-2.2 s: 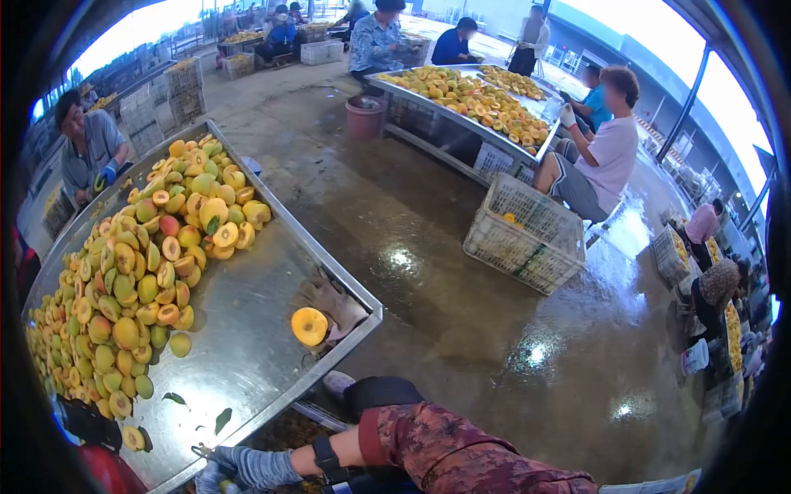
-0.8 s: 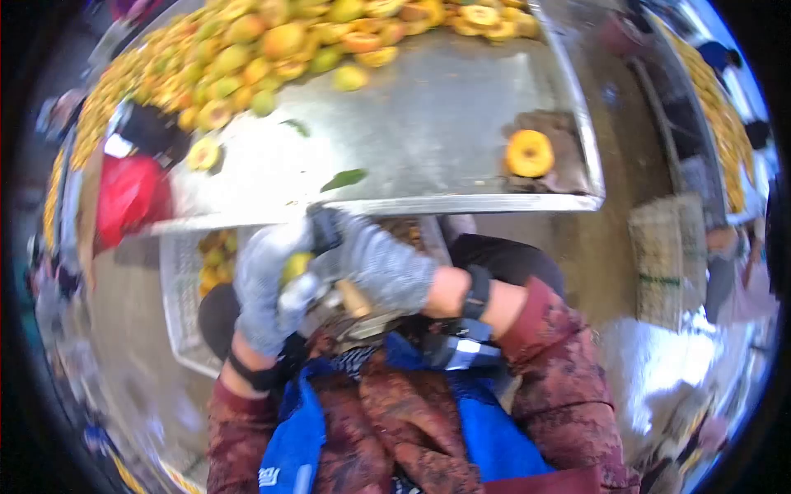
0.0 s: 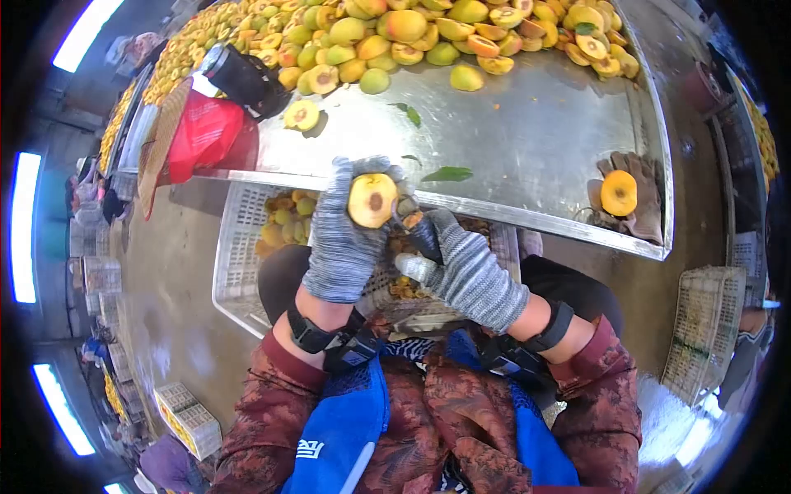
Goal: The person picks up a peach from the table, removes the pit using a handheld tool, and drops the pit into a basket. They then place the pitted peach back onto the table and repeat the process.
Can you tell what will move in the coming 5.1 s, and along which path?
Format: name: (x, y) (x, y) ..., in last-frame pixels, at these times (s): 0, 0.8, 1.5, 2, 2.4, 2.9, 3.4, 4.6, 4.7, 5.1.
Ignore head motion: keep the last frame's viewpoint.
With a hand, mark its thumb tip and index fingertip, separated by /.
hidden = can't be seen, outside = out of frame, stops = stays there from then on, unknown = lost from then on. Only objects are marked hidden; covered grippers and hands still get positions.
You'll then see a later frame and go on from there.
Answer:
black-handled pitting tool: (421, 232) (410, 244) (409, 261) (414, 264) (410, 270) (419, 259) (418, 256) (416, 221) (414, 223) (418, 241)
yellow peach half: (372, 200) (388, 224) (401, 236) (400, 224) (392, 223) (410, 210) (413, 227) (404, 197) (402, 199) (413, 205)
left hand: (353, 174)/(381, 169) (398, 214)/(380, 177) (383, 217)/(408, 212) (412, 210)/(414, 199) (425, 223)/(422, 215) (440, 229)/(441, 220) (423, 204)/(431, 220) (399, 185)/(408, 151) (395, 185)/(408, 154) (413, 169)/(427, 184)
right hand: (397, 263)/(417, 220) (397, 267)/(405, 225) (398, 284)/(404, 234) (389, 288)/(398, 242) (391, 296)/(397, 258) (393, 287)/(399, 272) (413, 280)/(412, 294) (419, 235)/(417, 191) (415, 239)/(413, 189) (395, 271)/(390, 252)

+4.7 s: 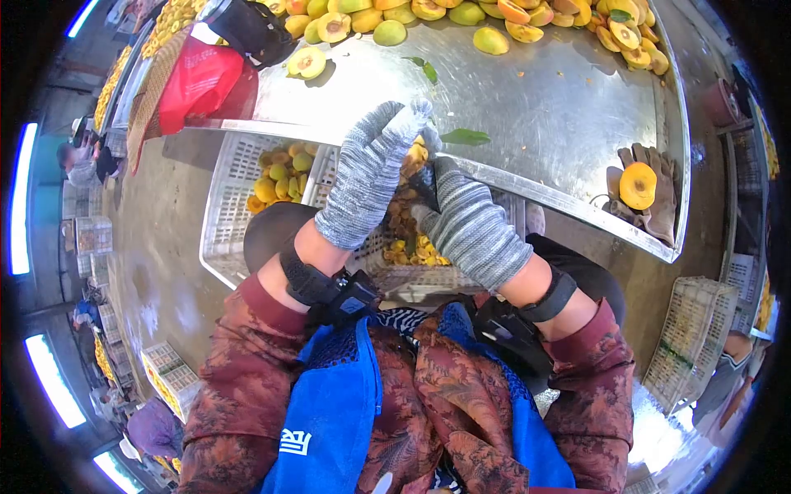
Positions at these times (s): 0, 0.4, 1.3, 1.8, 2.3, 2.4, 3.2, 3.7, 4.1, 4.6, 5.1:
black-handled pitting tool: (424, 185) (432, 206) (439, 216) (431, 219) (430, 220) (437, 218) (420, 218) (428, 230) (431, 190) (451, 173) (433, 182)
yellow peach half: (415, 156) (431, 163) (443, 172) (435, 168) (327, 141) (252, 149) hidden hidden hidden hidden hidden
pale yellow-green peach half: (307, 63) (307, 63) (307, 63) (307, 63) (307, 63) (307, 63) (318, 61) (433, 182) (321, 114) (398, 137) (420, 147)
left hand: (409, 140)/(428, 106) (436, 121)/(449, 141) (431, 118)/(456, 150) (411, 110)/(453, 144) (273, 106)/(314, 104) (217, 128)/(243, 116) (327, 64)/(311, 47) (440, 202)/(439, 152) (318, 100)/(344, 88) (349, 97)/(400, 90) (379, 111)/(417, 98)
right hand: (423, 203)/(426, 147) (403, 239)/(397, 215) (430, 264)/(407, 262) (391, 257)/(397, 218) (445, 229)/(444, 210) (452, 224)/(455, 211) (434, 233)/(425, 196) (419, 238)/(431, 223) (443, 227)/(443, 187) (429, 197)/(450, 157) (421, 208)/(432, 161)

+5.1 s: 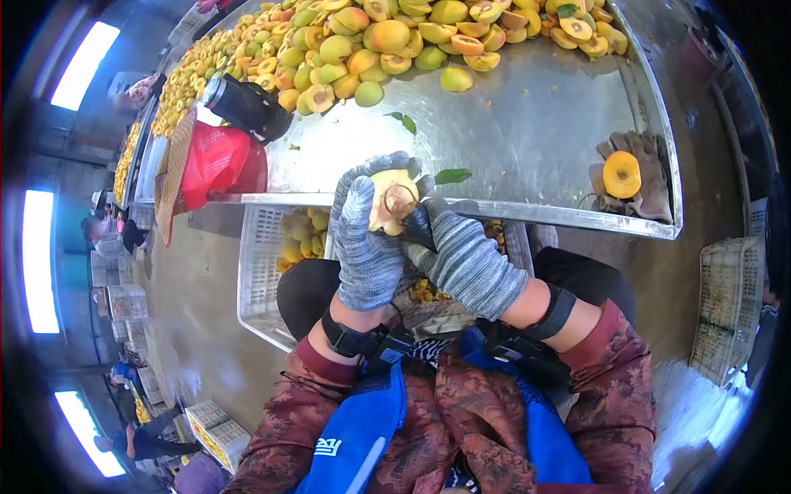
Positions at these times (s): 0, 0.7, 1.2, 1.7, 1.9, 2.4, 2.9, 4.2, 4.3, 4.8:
black-handled pitting tool: (417, 225) (411, 241) (408, 240) (404, 254) (402, 263) (412, 277) (415, 277) (395, 259) (395, 259) (400, 249)
pale yellow-green peach half: (391, 201) (411, 213) (387, 214) (383, 223) (377, 227) (334, 252) (343, 254) (350, 229) (356, 228) (385, 215)
left hand: (353, 180)/(384, 161) (361, 207)/(378, 181) (345, 204)/(369, 180) (333, 226)/(365, 192) (363, 234)/(364, 200) (375, 236)/(379, 216) (384, 237)/(385, 223) (373, 213)/(367, 199) (374, 212)/(370, 199) (375, 196)/(380, 189)
right hand: (410, 248)/(413, 207) (403, 265)/(409, 224) (398, 260)/(406, 209) (392, 276)/(400, 231) (392, 289)/(395, 240) (399, 307)/(383, 248) (403, 311)/(388, 265) (380, 290)/(386, 239) (380, 290)/(384, 235) (388, 271)/(392, 222)

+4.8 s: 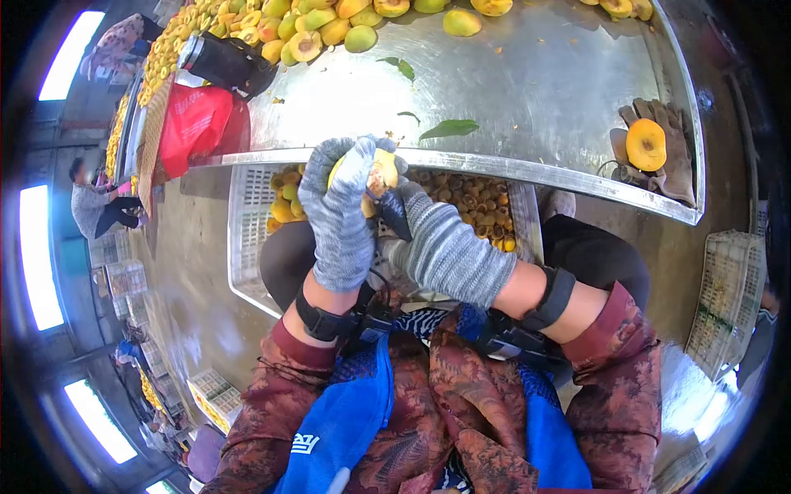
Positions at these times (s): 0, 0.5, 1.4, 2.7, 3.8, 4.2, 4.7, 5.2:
black-handled pitting tool: (393, 212) (400, 204) (410, 207) (415, 223) (423, 241) stops
pale yellow-green peach half: (368, 174) (359, 169) (374, 165) (388, 171) (394, 187) (394, 192) (397, 189) (403, 192)
left hand: (360, 149)/(368, 141) (359, 153)/(365, 141) (392, 142)/(387, 127) (386, 150)/(404, 143) (411, 170)/(415, 156) (423, 194)/(411, 164) (422, 192)/(424, 167) (427, 188)/(436, 172)
right hand: (379, 239)/(385, 181) (397, 233)/(402, 177) (399, 235)/(403, 177) (387, 259)/(388, 206) (394, 287)/(394, 261) (396, 288)/(393, 259) (393, 288)/(398, 266) (399, 278)/(412, 261)

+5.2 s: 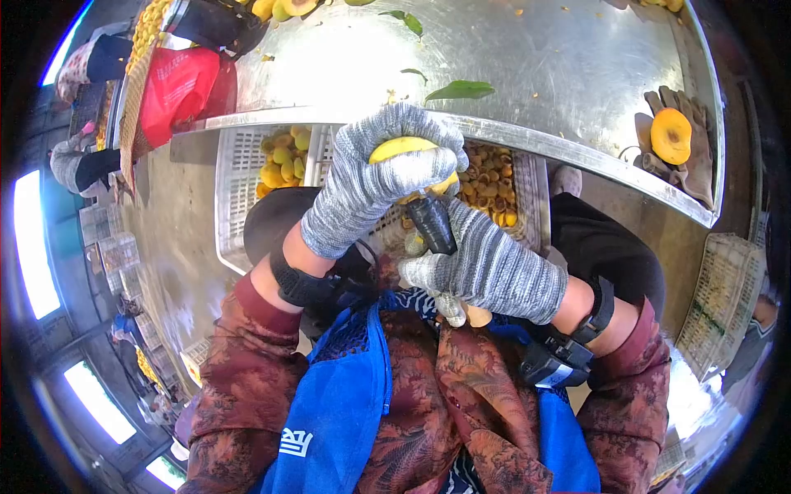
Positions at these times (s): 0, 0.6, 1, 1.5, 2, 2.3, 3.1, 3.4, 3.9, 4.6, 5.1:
black-handled pitting tool: (431, 225) (433, 221) (438, 224) (441, 223) (446, 232) (445, 226) (451, 173) (448, 187) (444, 199) (440, 178) (439, 184)
pale yellow-green peach half: (410, 161) (415, 159) (420, 160) (433, 164) (439, 164) (437, 155) (390, 133) (219, 168) hidden hidden hidden
yellow peach half: (299, 5) (299, 5) (299, 5) (299, 5) (299, 5) (299, 5) (299, 5) (299, 5) (299, 5) outside (384, 144)
peach pit with yellow flesh: hidden hidden hidden hidden hidden hidden (431, 143) (428, 184) (424, 198) (416, 163) (418, 176)
left hand: (441, 158)/(450, 139) (441, 158)/(450, 143) (440, 140)/(455, 136) (424, 114)/(470, 144) (445, 128)/(476, 131) (436, 99)/(482, 124) (395, 102)/(401, 93) (221, 153)/(205, 133) (263, 13)/(238, 1) outside (404, 161)/(396, 124)
right hand: (400, 262)/(415, 241) (401, 276)/(412, 260) (405, 284)/(411, 261) (427, 271)/(427, 267) (423, 298)/(429, 297) (418, 294)/(429, 284) (448, 183)/(458, 141) (470, 200)/(472, 184) (465, 193)/(458, 178) (439, 203)/(447, 166) (448, 209)/(457, 173)

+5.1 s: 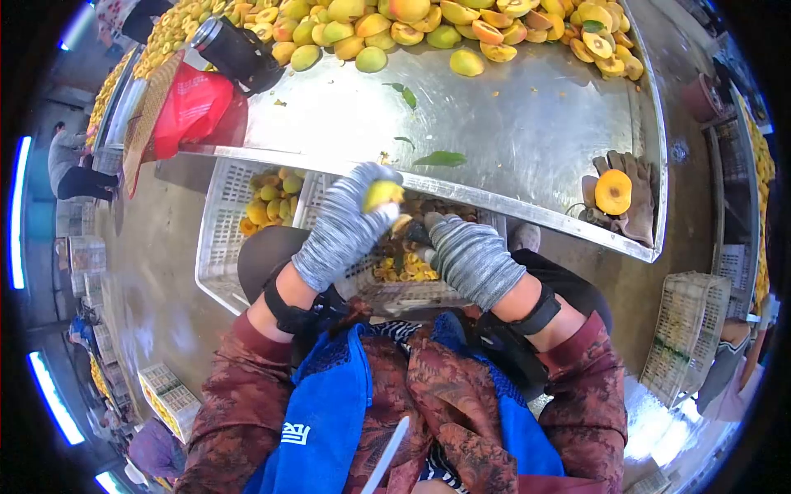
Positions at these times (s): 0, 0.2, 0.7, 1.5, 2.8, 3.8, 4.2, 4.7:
black-handled pitting tool: (418, 232) (419, 232) (444, 208) (402, 226) (404, 242) (408, 252) (416, 259) (410, 261)
yellow peach half: (382, 196) (345, 184) (351, 198) (385, 204) (394, 224) (405, 225) (401, 230) (396, 232)
left hand: (396, 211)/(393, 182) (344, 166)/(352, 146) (330, 174)/(353, 160) (347, 175)/(383, 159) (383, 210)/(380, 186) (425, 197)/(427, 196) (440, 217)/(440, 212) (432, 212)/(433, 217)
right hand: (424, 253)/(433, 224) (428, 253)/(430, 220) (430, 233)/(445, 205) (403, 240)/(408, 211) (392, 270)/(401, 219) (383, 281)/(402, 226) (387, 286)/(403, 240) (386, 294)/(386, 270)

